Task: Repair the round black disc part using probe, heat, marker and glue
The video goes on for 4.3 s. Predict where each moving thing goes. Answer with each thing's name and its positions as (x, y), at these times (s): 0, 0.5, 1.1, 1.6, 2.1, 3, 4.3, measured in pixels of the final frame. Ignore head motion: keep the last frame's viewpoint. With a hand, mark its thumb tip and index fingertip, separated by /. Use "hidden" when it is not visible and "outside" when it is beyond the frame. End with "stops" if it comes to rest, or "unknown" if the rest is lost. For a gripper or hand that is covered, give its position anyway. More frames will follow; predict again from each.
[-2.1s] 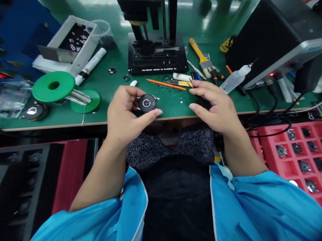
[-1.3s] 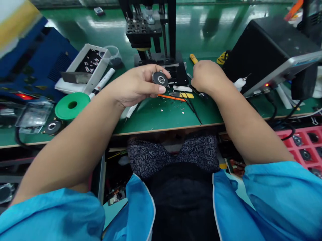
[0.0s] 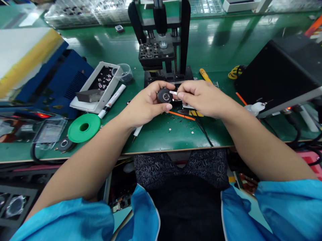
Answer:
round black disc part: (165, 96) (166, 97) (169, 99) (170, 103) (169, 100) (170, 100) (171, 105)
thin flat metal probe: (176, 94) (174, 98) (176, 99) hidden hidden (177, 101) (177, 104)
left hand: (176, 111)/(174, 89) (174, 111)/(175, 91) (174, 110)/(177, 91) (175, 113)/(178, 97) (176, 112)/(177, 95) (176, 112)/(177, 93) (174, 113)/(179, 99)
right hand: (177, 96)/(184, 102) (177, 98)/(185, 106) (178, 98)/(180, 105) (172, 104)/(182, 108) (171, 102)/(185, 109) (178, 101)/(185, 108) (180, 103)/(181, 108)

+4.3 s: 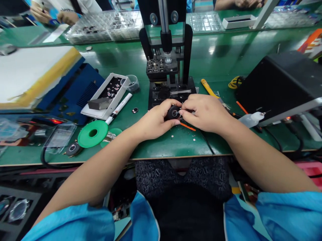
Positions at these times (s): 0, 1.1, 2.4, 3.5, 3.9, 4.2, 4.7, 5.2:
left hand: (177, 121)/(181, 107) (177, 122)/(182, 108) (183, 121)/(182, 103) (179, 119)/(182, 94) (177, 119)/(182, 102) stops
right hand: (182, 111)/(184, 116) (181, 112)/(184, 117) (178, 108)/(186, 114) (178, 108)/(187, 114) (175, 110)/(188, 117) (179, 114)/(188, 117) (180, 107)/(187, 115) (181, 109)/(190, 115)

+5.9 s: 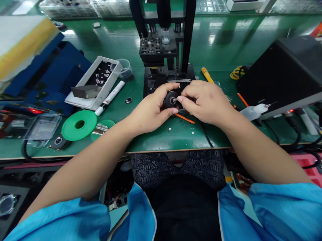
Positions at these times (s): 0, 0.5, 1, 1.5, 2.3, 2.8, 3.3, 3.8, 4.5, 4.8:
left hand: (173, 110)/(181, 87) (173, 110)/(177, 89) (175, 114)/(180, 93) (175, 115)/(183, 95) (175, 113)/(180, 91) (174, 110)/(179, 89) (173, 111)/(179, 90) (175, 114)/(181, 94) (178, 117)/(183, 100) (177, 116)/(184, 99)
right hand: (179, 98)/(185, 105) (180, 97)/(181, 100) (180, 101)/(183, 107) (179, 103)/(185, 110) (180, 100)/(185, 107) (178, 98)/(184, 105) (178, 99)/(182, 104) (178, 101)/(184, 107) (177, 103)/(184, 108) (174, 103)/(184, 108)

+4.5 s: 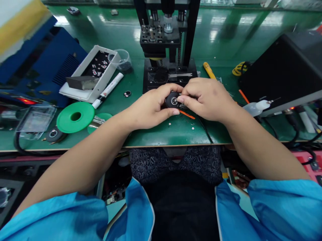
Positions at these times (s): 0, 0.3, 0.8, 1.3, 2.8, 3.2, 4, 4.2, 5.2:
left hand: (178, 112)/(184, 95) (177, 111)/(185, 94) (183, 109)/(183, 86) (183, 108)/(183, 86) (176, 116)/(185, 102) (174, 113)/(184, 99) (172, 109)/(184, 93) (172, 108)/(184, 91) (172, 105)/(182, 87)
right hand: (178, 98)/(184, 104) (175, 98)/(185, 104) (176, 92)/(186, 100) (179, 94)/(183, 100) (175, 104)/(182, 105) (174, 103)/(183, 106) (175, 103)/(188, 109) (175, 103)/(189, 108) (175, 100)/(185, 107)

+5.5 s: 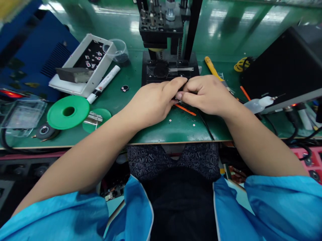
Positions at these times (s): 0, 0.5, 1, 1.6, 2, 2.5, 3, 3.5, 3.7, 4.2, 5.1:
round black disc part: (178, 94) (174, 89) (169, 82) (174, 94) (176, 97) (176, 96) (174, 92) (174, 93) (175, 94) (167, 80) (168, 84)
thin flat metal probe: hidden hidden (180, 88) (182, 93) (183, 92) (184, 90) (185, 93) (182, 97) (180, 95) (184, 90) (177, 84)
left hand: (170, 99)/(185, 82) (172, 95)/(190, 83) (180, 96)/(182, 69) (187, 107)/(185, 91) (189, 114)/(185, 97) (188, 114)/(187, 97) (190, 110)/(185, 95) (189, 113)/(183, 97) (188, 116)/(184, 97) (185, 95)/(177, 71) (185, 101)/(178, 75)
right hand: (175, 95)/(189, 103) (175, 94)/(194, 104) (175, 91)/(182, 88) (174, 94)/(174, 96) (177, 92)/(182, 98) (180, 92)/(185, 96) (177, 95)/(175, 93) (179, 94)/(179, 97) (182, 95)/(180, 95) (180, 93)/(184, 96) (180, 85)/(183, 86)

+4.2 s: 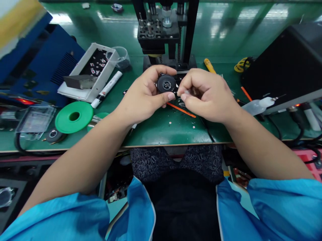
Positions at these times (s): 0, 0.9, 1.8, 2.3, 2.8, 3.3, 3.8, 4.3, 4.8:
round black disc part: (166, 84) (167, 88) (168, 92) (168, 93) (169, 96) (169, 97) (170, 98) (171, 97) (171, 96)
thin flat metal probe: (182, 94) (176, 88) (176, 92) (176, 93) (177, 96) (177, 97) (177, 99) hidden hidden
left hand: (183, 99)/(176, 75) (184, 104)/(176, 79) (171, 106)/(175, 87) (170, 105)/(178, 90) (169, 109)/(179, 94) (170, 110)/(179, 96) (168, 111)/(179, 96) (171, 108)/(179, 93) (170, 107)/(179, 92)
right hand: (178, 96)/(183, 99) (179, 89)/(181, 90) (178, 95)/(178, 97) (179, 93)/(179, 97) (180, 96)/(179, 100) (179, 97)/(180, 101) (179, 98)/(178, 102) (171, 101)/(177, 97) (172, 96)/(176, 96)

